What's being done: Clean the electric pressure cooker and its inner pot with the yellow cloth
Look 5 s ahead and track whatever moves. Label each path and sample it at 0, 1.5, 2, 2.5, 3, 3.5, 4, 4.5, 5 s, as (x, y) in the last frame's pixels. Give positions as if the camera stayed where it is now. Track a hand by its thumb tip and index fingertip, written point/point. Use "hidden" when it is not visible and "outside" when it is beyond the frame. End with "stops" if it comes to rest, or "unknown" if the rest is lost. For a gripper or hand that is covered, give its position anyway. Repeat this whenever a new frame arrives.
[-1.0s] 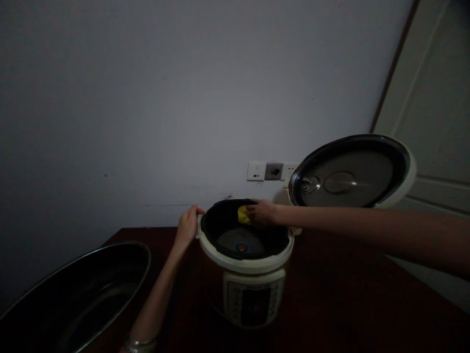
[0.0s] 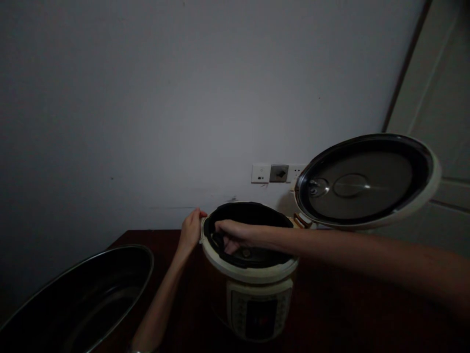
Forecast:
yellow and black cleaning cloth: (218, 238) hidden hidden (216, 220) (214, 237) (288, 244) (283, 221) (253, 201) (232, 197)
left hand: (199, 207)/(207, 217) (199, 207)/(207, 217) (199, 207)/(207, 217) (199, 207)/(207, 216) (193, 205)/(203, 212) (194, 205)/(203, 212) (195, 205)/(203, 212) (192, 205)/(203, 211) (185, 205)/(195, 204)

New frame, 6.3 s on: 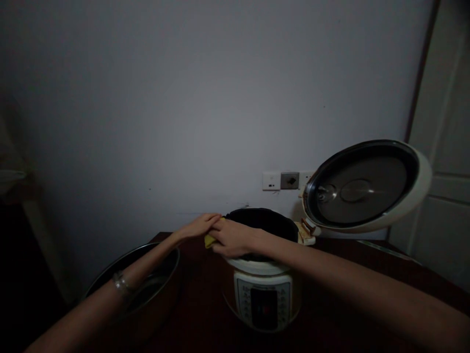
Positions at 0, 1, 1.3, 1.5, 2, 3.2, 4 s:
yellow and black cleaning cloth: (212, 236) (218, 226) (216, 220) (220, 218) (220, 222) (218, 225) hidden
left hand: (221, 218)/(225, 220) (220, 230)/(222, 224) (220, 217)/(223, 224) (220, 222)/(226, 219) (222, 229)/(229, 222) (216, 235)/(221, 223) unknown
right hand: (212, 245)/(210, 244) (299, 277)/(299, 246) stops

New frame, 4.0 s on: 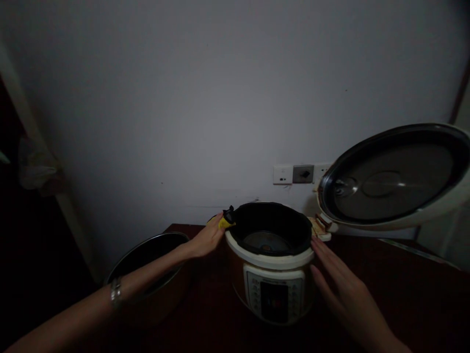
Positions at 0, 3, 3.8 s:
yellow and black cleaning cloth: hidden (301, 213) (298, 204)
right hand: (313, 272)/(311, 242) (314, 217)/(311, 213) (291, 207)/(293, 209)

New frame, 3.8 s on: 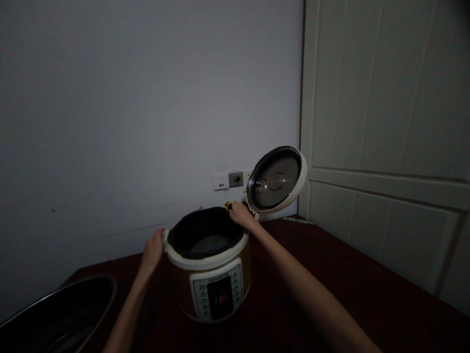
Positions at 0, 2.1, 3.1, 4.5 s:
yellow and black cleaning cloth: (234, 206) (229, 174) (182, 214) hidden
right hand: (229, 210)/(231, 211) (234, 179)/(231, 175) (187, 216)/(180, 218) unknown

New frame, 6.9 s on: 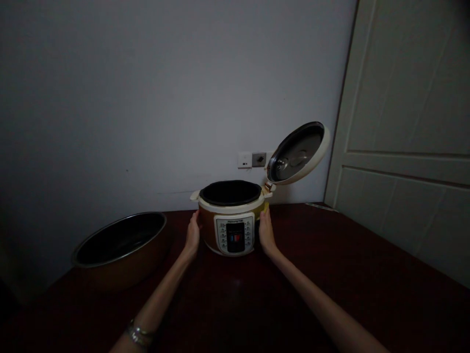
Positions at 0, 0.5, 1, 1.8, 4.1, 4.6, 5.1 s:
yellow and black cleaning cloth: (265, 211) (266, 213) (255, 217) (241, 226) hidden (209, 214) (240, 209)
right hand: (262, 214)/(266, 207) (260, 213)/(266, 205) (242, 234)/(246, 214) (254, 240)/(244, 229) unknown

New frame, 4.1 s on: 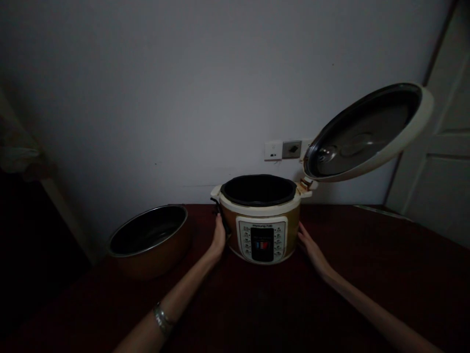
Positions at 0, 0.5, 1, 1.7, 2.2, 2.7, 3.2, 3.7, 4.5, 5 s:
yellow and black cleaning cloth: hidden (231, 213) (270, 210) (295, 229) (293, 235) (297, 210) (275, 213) (268, 220) (229, 199) (258, 242)

